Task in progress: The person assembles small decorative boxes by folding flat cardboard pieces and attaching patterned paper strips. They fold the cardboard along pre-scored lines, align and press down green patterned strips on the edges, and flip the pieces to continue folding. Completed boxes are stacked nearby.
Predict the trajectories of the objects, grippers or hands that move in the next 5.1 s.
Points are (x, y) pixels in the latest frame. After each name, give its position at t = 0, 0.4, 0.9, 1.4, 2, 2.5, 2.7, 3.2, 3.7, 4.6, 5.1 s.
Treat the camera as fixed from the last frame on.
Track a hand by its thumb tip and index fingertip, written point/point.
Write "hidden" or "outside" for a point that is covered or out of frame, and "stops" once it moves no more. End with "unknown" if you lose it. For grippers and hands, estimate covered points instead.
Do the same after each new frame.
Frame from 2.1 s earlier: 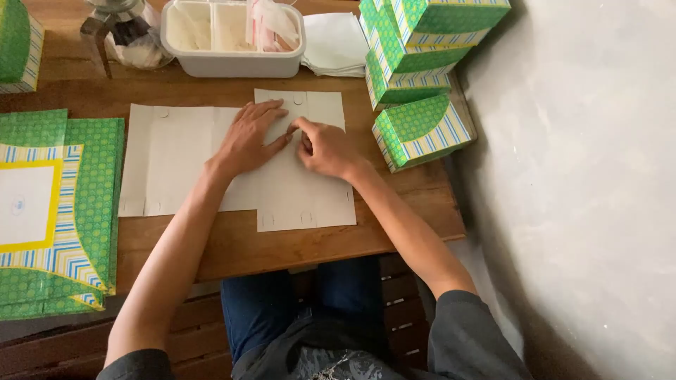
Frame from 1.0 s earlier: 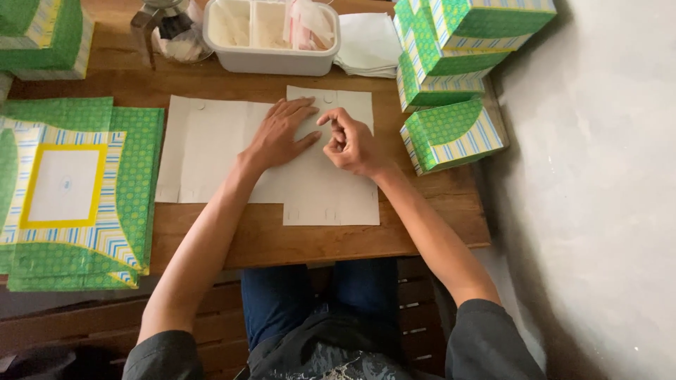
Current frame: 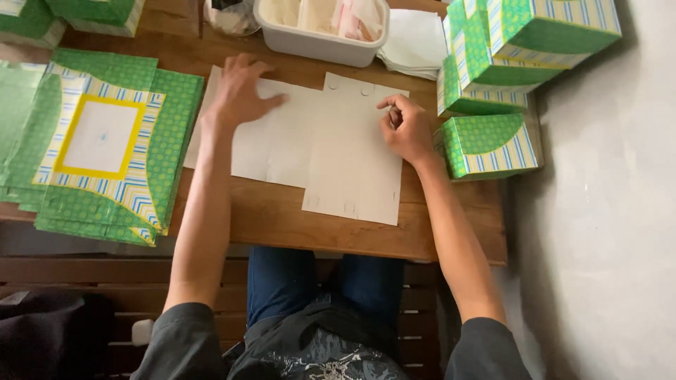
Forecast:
green patterned cardboard box blank with white back: (301, 139) (306, 146) (315, 159) (307, 147) (173, 87) (277, 140) (289, 137) (299, 154) (307, 145) (288, 125) (285, 125)
left hand: (286, 98)/(270, 65) (320, 115)/(308, 94) (319, 124)/(309, 108) (297, 103)/(290, 89) (146, 147)/(130, 147) (303, 188)/(300, 212) (315, 191)/(297, 213) (355, 189)/(377, 166) (357, 162)/(359, 121) (379, 168)/(381, 114) (369, 180)/(377, 111)
right hand: (389, 117)/(380, 110) (385, 118)/(375, 114) (386, 117)/(378, 114) (401, 100)/(397, 94) (375, 109)/(357, 117) (376, 120)/(382, 94) (388, 117)/(394, 89) (408, 121)/(407, 91) (405, 118)/(407, 92) (387, 119)/(388, 100) (373, 149)/(386, 124)

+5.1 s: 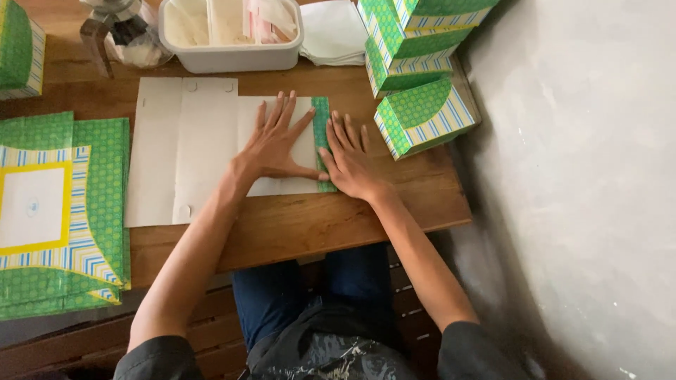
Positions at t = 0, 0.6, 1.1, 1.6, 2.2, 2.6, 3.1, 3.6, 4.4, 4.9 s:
left hand: (324, 179)/(315, 110) (320, 144)/(315, 112) (319, 144)/(315, 111) (317, 143)/(315, 111) (313, 140)/(315, 113) stops
right hand: (320, 149)/(327, 121) (332, 202)/(329, 174) (327, 162)/(323, 138) (319, 109)/(322, 82) (322, 170)/(327, 140) (325, 210)/(329, 178) (323, 166)/(324, 146) (315, 127)/(318, 106) (326, 195)/(330, 165) (322, 171)/(326, 145)

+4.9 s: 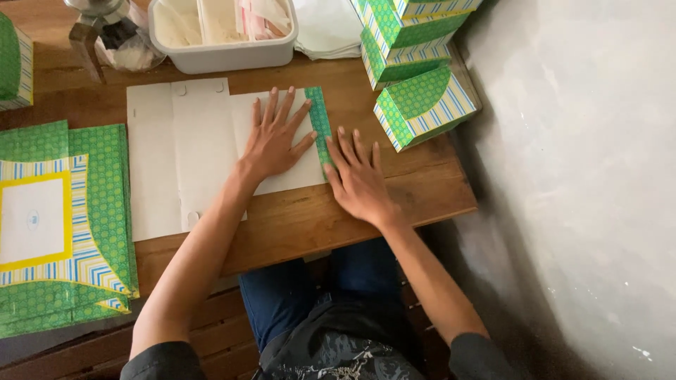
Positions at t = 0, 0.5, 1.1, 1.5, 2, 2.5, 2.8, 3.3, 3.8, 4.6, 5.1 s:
green patterned cardboard box blank with white back: (227, 151) (235, 160) (233, 158) (234, 158) (231, 157) (239, 152) (260, 146) (345, 163) (312, 163) (257, 156) (238, 162)
left hand: (315, 134)/(310, 104) (314, 130)/(307, 98) (309, 129)/(303, 103) (309, 131)/(304, 98) (290, 126)/(281, 84) (269, 105)/(257, 77) (235, 88)/(238, 65) (235, 109)/(279, 101) (308, 167)/(341, 177) (70, 57)/(115, 51) (309, 163)/(297, 111)
right hand: (325, 166)/(327, 140) (314, 112)/(317, 85) (333, 160)/(327, 138) (351, 181)/(343, 159) (332, 115)/(304, 109) (338, 110)/(325, 116) (330, 92)/(336, 83) (384, 67)/(373, 43) (351, 56)/(355, 65) (344, 112)/(371, 122) (325, 108)/(351, 135)

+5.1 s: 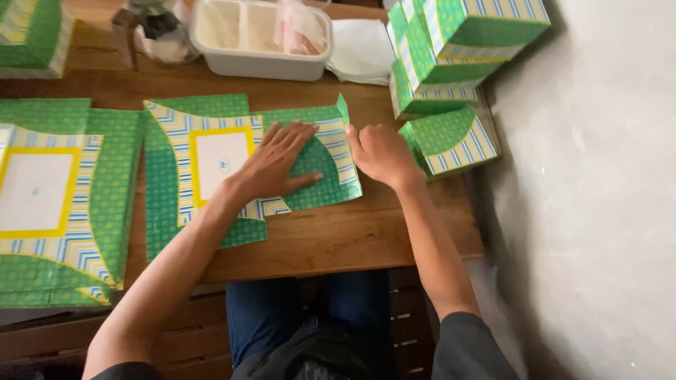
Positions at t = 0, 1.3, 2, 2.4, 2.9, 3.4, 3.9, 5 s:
green patterned cardboard box blank with white back: (251, 169) (248, 154) stops
assembled green patterned box: (450, 140) (450, 140) (450, 140) (449, 152) (448, 168) (456, 162) stops
left hand: (322, 182)/(319, 129) (325, 183)/(318, 134) (340, 191)/(341, 148) (339, 194)/(338, 152) stops
right hand: (347, 131)/(368, 162) (339, 168)/(340, 158) (350, 120)/(360, 132) (351, 136)/(363, 137) (348, 172)/(358, 174) (372, 233)/(371, 228) (413, 211)/(411, 200) (349, 183)/(365, 154)

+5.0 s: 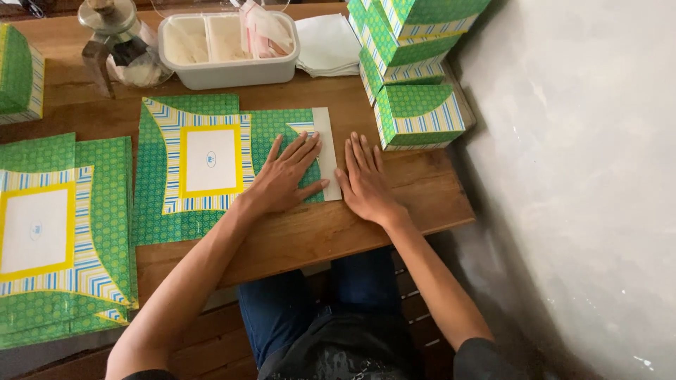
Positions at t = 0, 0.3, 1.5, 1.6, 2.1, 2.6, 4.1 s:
green patterned cardboard box blank with white back: (236, 163) (237, 162) (236, 164) (236, 164) (233, 165) (235, 164) (286, 152)
left hand: (328, 184)/(321, 146) (328, 184)/(322, 145) (334, 205)/(322, 144) (333, 207)/(322, 145) (332, 206)/(322, 147) (335, 209)/(316, 140) (188, 88)/(227, 82)
right hand: (336, 172)/(346, 143) (331, 152)/(340, 125) (337, 199)/(334, 170) (340, 209)/(334, 179) (325, 204)/(329, 177) (316, 130)/(319, 120) (362, 94)/(371, 97)

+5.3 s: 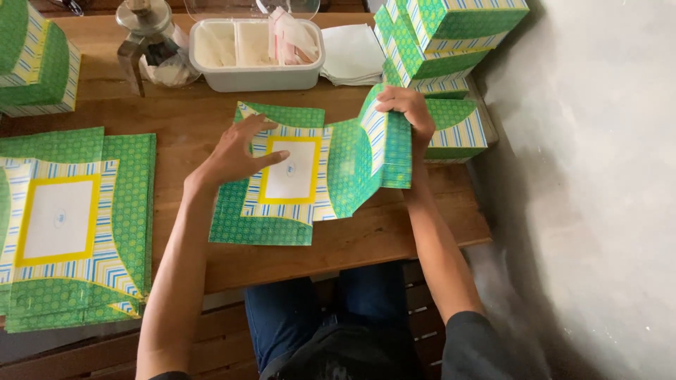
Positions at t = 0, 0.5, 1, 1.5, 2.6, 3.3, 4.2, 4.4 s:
green patterned cardboard box blank with white back: (315, 171) (309, 169) (338, 137) (385, 160) (284, 83) (268, 104) (264, 104) (265, 111)
left hand: (285, 156)/(279, 126) (278, 157)/(249, 116) (282, 152)/(274, 112) (314, 263)/(337, 159) (146, 164)/(141, 170) (314, 49)/outside (322, 177)/(310, 129) (316, 176)/(307, 137)
right hand: (391, 105)/(375, 109) (354, 131)/(357, 126) (381, 105)/(389, 93) (374, 108)/(385, 96) (361, 112)/(380, 91) (298, 169)/(304, 175) (341, 153)/(341, 169) (324, 189)/(323, 182)

